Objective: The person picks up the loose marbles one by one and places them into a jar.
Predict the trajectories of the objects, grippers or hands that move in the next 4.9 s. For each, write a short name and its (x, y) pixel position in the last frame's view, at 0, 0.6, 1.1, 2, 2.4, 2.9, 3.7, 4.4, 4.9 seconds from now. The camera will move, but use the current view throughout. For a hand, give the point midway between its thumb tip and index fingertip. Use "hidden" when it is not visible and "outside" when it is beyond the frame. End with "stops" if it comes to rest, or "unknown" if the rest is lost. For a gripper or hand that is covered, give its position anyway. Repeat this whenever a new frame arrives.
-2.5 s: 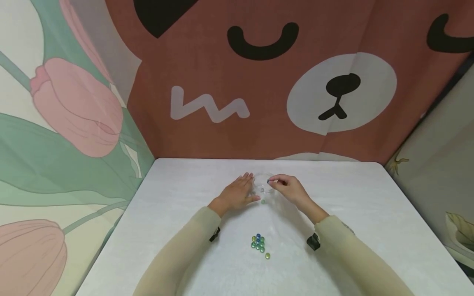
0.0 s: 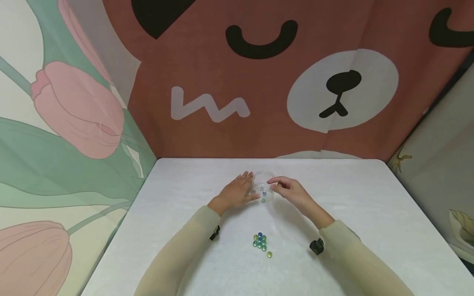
green glass marble: (264, 238) (264, 238) (264, 238) (263, 233) (262, 231) (262, 230) (262, 230) (262, 221) (263, 209)
right hand: (272, 185) (267, 221) (264, 237) (263, 237) (262, 234) (263, 233) (264, 234) (264, 222) (265, 210)

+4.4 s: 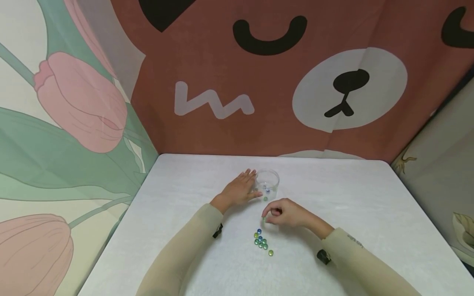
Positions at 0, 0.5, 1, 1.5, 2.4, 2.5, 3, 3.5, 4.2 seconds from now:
green glass marble: (264, 220) (266, 208) (269, 194) (272, 181) (273, 177) (273, 177) (271, 186) stops
right hand: (267, 220) (268, 209) (271, 195) (272, 181) (273, 177) (273, 176) (274, 176) (275, 176) (274, 195)

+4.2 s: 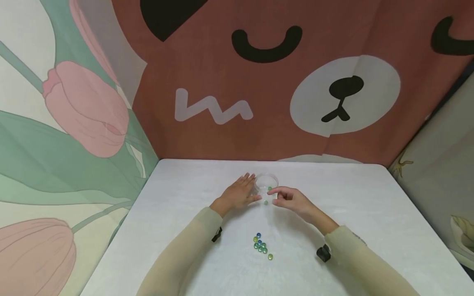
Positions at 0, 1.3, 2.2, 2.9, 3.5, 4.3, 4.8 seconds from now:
dark blue glass marble: (258, 235) (258, 235) (258, 235) (258, 235) (259, 234) (258, 225) (260, 212)
right hand: (272, 198) (261, 228) (260, 235) (261, 238) (261, 237) (260, 228) (262, 214)

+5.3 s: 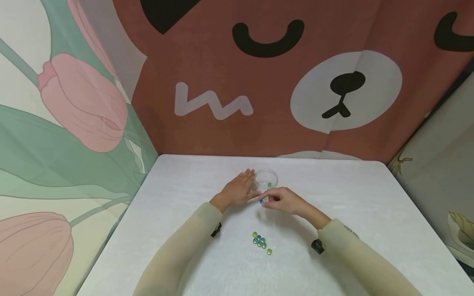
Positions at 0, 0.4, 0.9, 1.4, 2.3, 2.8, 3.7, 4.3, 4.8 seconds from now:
dark blue glass marble: (262, 201) (264, 195) (267, 184) (270, 177) (265, 183) stops
right hand: (263, 203) (264, 196) (267, 185) (270, 179) (270, 177) (271, 178) (275, 195) (274, 213) (272, 229)

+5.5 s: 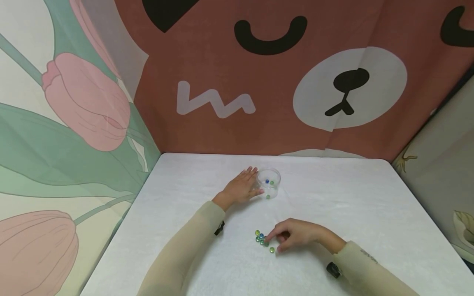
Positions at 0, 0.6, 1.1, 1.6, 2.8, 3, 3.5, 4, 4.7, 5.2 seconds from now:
yellow glass marble: (272, 250) (272, 250) (272, 250) (272, 250) (271, 246) (271, 244) (270, 236) (270, 221) (272, 203) (275, 186)
right hand: (274, 248) (273, 251) (274, 253) (274, 252) (273, 247) (273, 245) (272, 236) (272, 224) (273, 204) (276, 187)

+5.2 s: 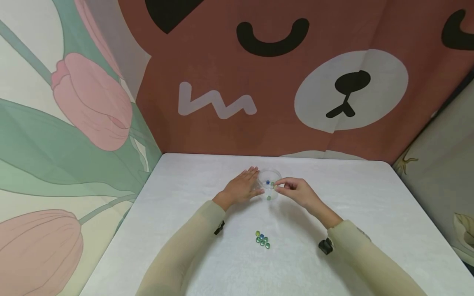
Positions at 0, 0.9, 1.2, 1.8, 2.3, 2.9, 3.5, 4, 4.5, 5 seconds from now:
yellow glass marble: (276, 187) (276, 176) (276, 176) hidden hidden hidden hidden hidden hidden hidden
right hand: (277, 188) (277, 175) (276, 175) (277, 174) (278, 183) (277, 206) (268, 224) (269, 236) (267, 239) (266, 238)

